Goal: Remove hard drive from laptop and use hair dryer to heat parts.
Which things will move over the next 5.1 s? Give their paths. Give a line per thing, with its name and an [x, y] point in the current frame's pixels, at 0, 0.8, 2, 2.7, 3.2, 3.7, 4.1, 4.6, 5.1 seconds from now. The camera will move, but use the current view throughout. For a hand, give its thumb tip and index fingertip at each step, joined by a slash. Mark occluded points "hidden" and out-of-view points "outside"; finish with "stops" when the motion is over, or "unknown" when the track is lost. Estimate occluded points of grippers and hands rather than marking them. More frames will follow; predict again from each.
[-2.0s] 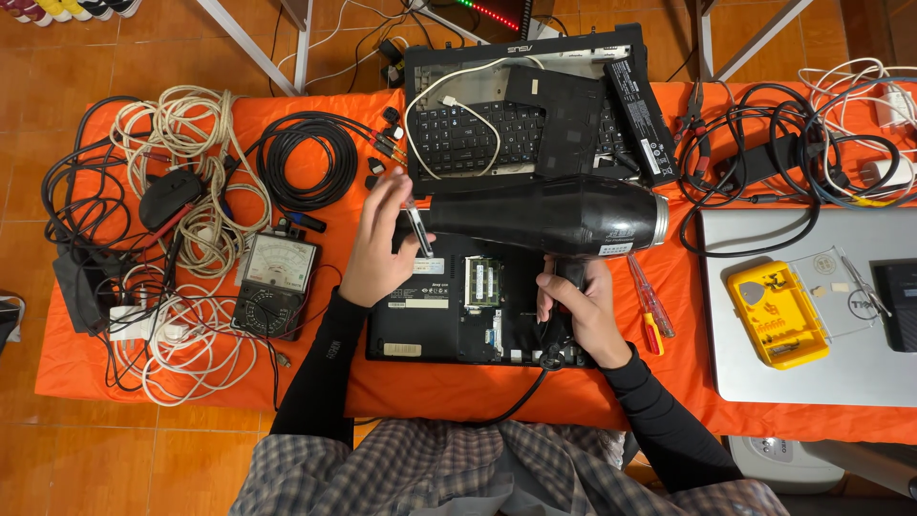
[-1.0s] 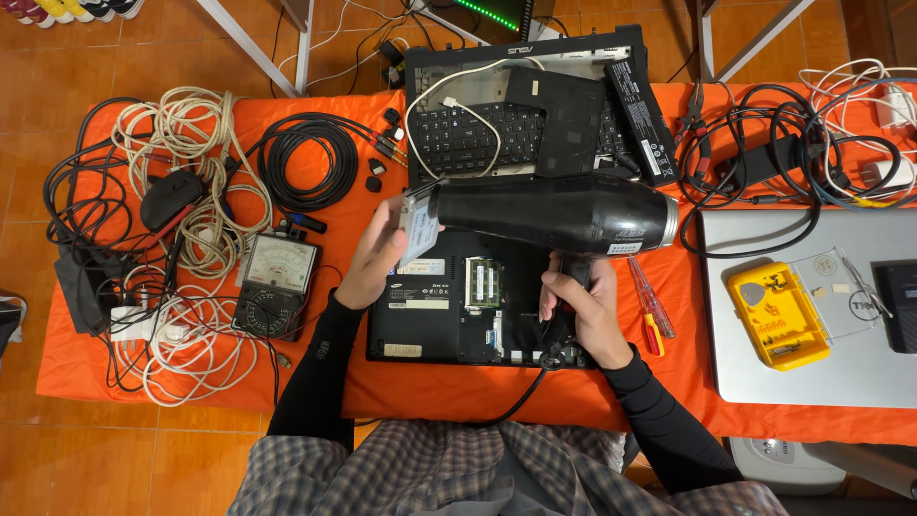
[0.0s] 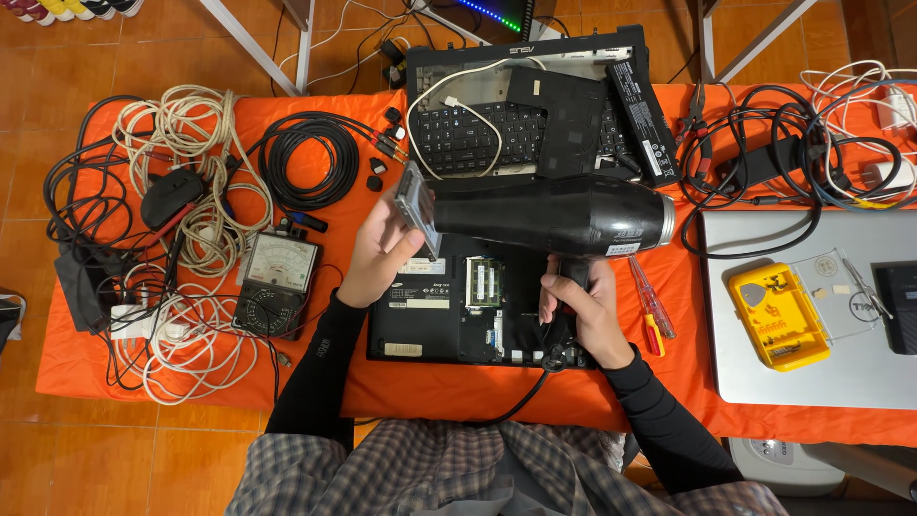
silver hard drive with white label: [417, 208] [374, 172] [384, 202] [388, 202] [390, 202] [401, 203] [406, 210] stops
left hand: [420, 236]/[419, 188] [356, 201]/[369, 159] [354, 192]/[405, 178] [362, 196]/[404, 174] [388, 211]/[397, 178] [415, 226]/[399, 170] [419, 225]/[413, 179] [414, 223]/[420, 188] [426, 234]/[408, 175]

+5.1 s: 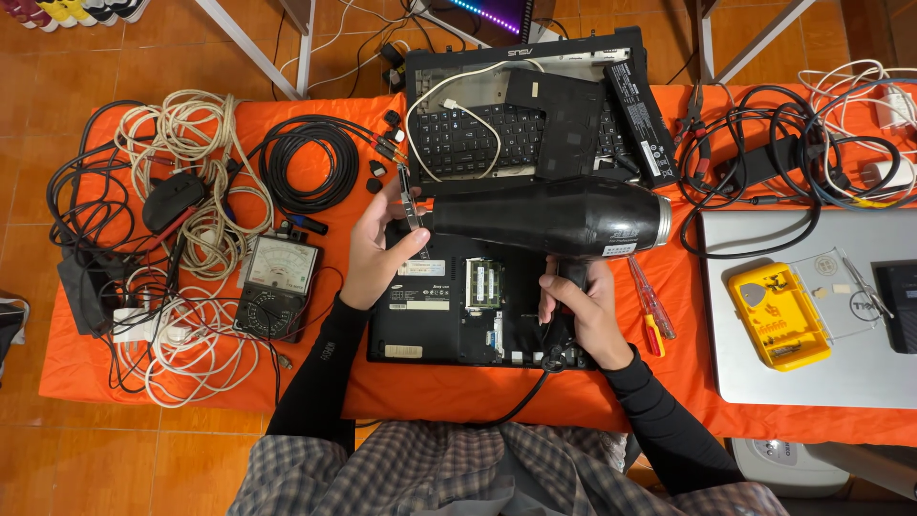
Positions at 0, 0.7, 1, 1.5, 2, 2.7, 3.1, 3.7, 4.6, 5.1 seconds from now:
black hair dryer: [563, 218] [565, 218] [565, 218] [567, 217] [568, 216] [569, 217] [573, 213] [586, 216] [561, 213] [571, 214]
silver hard drive with white label: [411, 209] [414, 215] [420, 211] [424, 213] [414, 215] [412, 210] [418, 211] [414, 236] [358, 209] [378, 202]
left hand: [426, 236]/[408, 177] [421, 241]/[421, 193] [433, 245]/[416, 185] [435, 248]/[420, 185] [423, 236]/[406, 175] [422, 229]/[410, 176] [433, 242]/[419, 179] [436, 273]/[430, 205] [378, 186]/[384, 178] [374, 190]/[383, 164]
right hand: [547, 280]/[544, 271] [548, 278]/[544, 274] [549, 280]/[544, 275] [550, 278]/[546, 268] [551, 277]/[548, 266] [550, 277]/[549, 266] [557, 274]/[557, 262] [566, 272]/[565, 259] [549, 273]/[550, 262] [554, 276]/[552, 264]

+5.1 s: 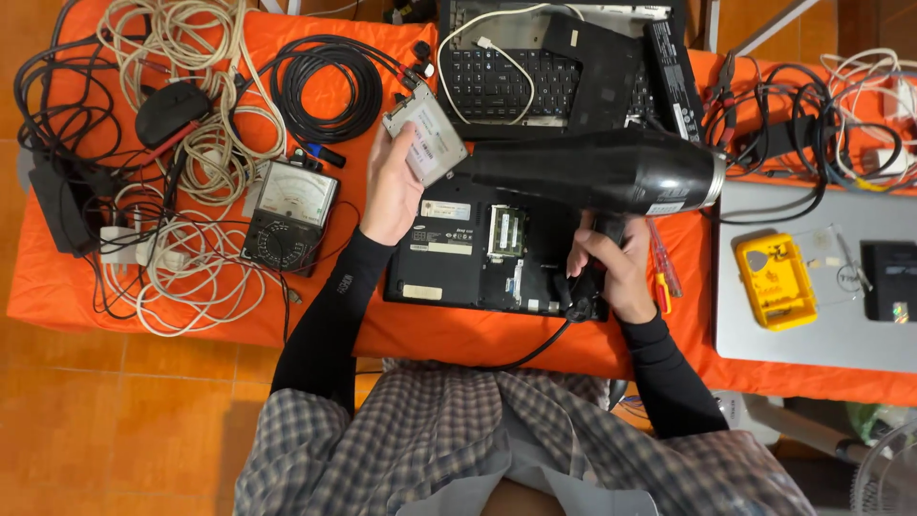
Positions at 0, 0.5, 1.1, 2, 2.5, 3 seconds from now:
black hair dryer: [609, 173] [708, 253] [789, 312] [777, 323] [750, 326] [745, 324]
silver hard drive with white label: [427, 136] [440, 122] [516, 66] [519, 115] stops
left hand: [405, 129]/[413, 103] [422, 124]/[428, 101] [501, 37]/[511, 37] [494, 232]/[469, 240] [509, 249]/[479, 230] [489, 233]/[481, 228]
right hand: [584, 233]/[581, 221] [668, 296]/[648, 307] [733, 335]/[727, 332] [725, 341]/[733, 330] [704, 340]/[740, 310] [699, 332]/[737, 309]

